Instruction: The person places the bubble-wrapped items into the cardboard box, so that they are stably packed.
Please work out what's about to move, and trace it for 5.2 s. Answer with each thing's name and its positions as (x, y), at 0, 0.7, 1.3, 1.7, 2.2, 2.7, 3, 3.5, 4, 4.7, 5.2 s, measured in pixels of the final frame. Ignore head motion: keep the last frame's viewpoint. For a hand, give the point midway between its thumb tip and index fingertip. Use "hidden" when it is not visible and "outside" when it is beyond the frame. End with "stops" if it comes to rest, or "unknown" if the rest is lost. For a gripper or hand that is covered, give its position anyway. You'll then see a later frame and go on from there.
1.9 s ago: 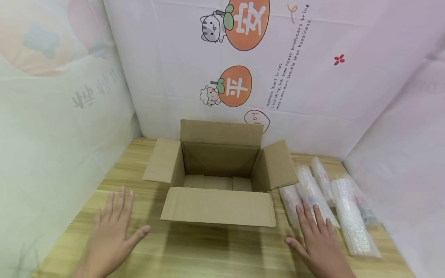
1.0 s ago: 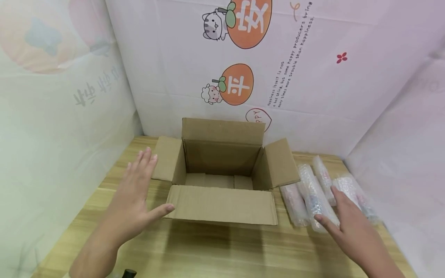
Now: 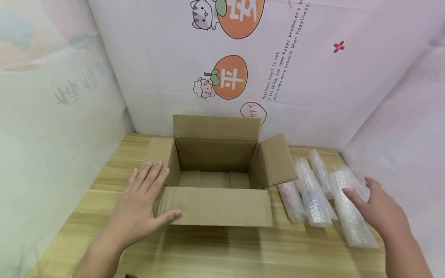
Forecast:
large white bubble-wrapped item: (352, 209) (347, 206) (346, 205) (353, 199) (353, 168) (338, 139) (324, 124) (293, 108) (263, 105) (222, 125) (209, 147)
right hand: (362, 184) (354, 195) (354, 196) (360, 191) (363, 164) (347, 143) (336, 129) (304, 112) (270, 109) (226, 126) (210, 149)

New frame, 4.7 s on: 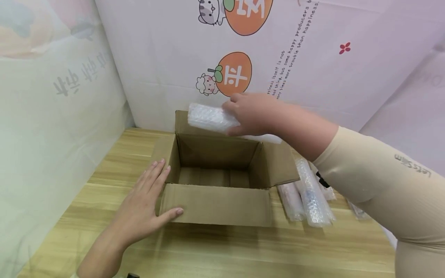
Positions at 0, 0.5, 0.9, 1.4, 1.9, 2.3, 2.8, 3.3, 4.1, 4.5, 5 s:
large white bubble-wrapped item: (231, 124) (214, 145) (210, 159) (210, 175) (211, 179) (214, 181) (211, 183) (215, 185) stops
right hand: (231, 124) (213, 146) (209, 158) (206, 174) (208, 180) (213, 184) (209, 183) (213, 162) (284, 118) (324, 123) (329, 147)

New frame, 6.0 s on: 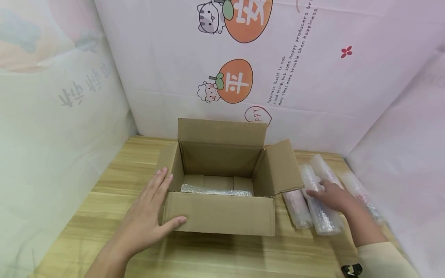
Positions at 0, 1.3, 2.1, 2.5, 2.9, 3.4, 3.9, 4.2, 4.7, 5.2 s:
blue bubble-wrapped item: (319, 200) (333, 175) (327, 141) (304, 130) (287, 127) (256, 129) (226, 143) (221, 152) (216, 167) (215, 175)
right hand: (319, 186) (339, 163) (329, 132) (306, 125) (281, 123) (249, 124) (224, 142) (221, 150) (214, 165) (218, 175)

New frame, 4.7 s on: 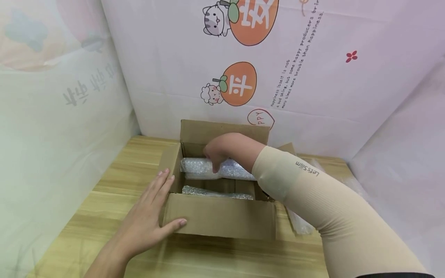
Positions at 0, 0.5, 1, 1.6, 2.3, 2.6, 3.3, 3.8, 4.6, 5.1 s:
blue bubble-wrapped item: (219, 169) (219, 177) (217, 181) stops
pink bubble-wrapped item: (300, 222) (300, 222) (300, 222) (300, 222) (300, 222) (300, 222) (300, 222) (300, 222) (300, 222) (312, 213)
right hand: (216, 167) (220, 177) (218, 179) (213, 158) (271, 130) (302, 130) (349, 153) (335, 166) (299, 188) (297, 197)

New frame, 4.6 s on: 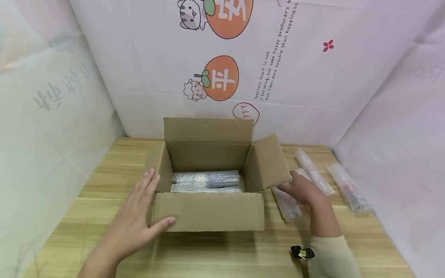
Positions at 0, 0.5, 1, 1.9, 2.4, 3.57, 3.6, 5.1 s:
pink bubble-wrapped item: (286, 201) (286, 201) (292, 185) (310, 142) (294, 118) (214, 108) (212, 110) (200, 175)
right hand: (285, 179) (284, 188) (294, 173) (313, 135) (301, 113) (216, 107) (214, 109) (198, 172)

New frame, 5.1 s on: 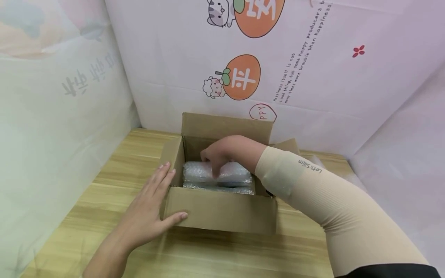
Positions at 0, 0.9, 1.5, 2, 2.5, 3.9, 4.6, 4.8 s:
pink bubble-wrapped item: (218, 174) (221, 183) stops
right hand: (213, 171) (219, 186) (217, 184) (215, 154) (236, 129) (350, 157) (331, 187) (328, 192)

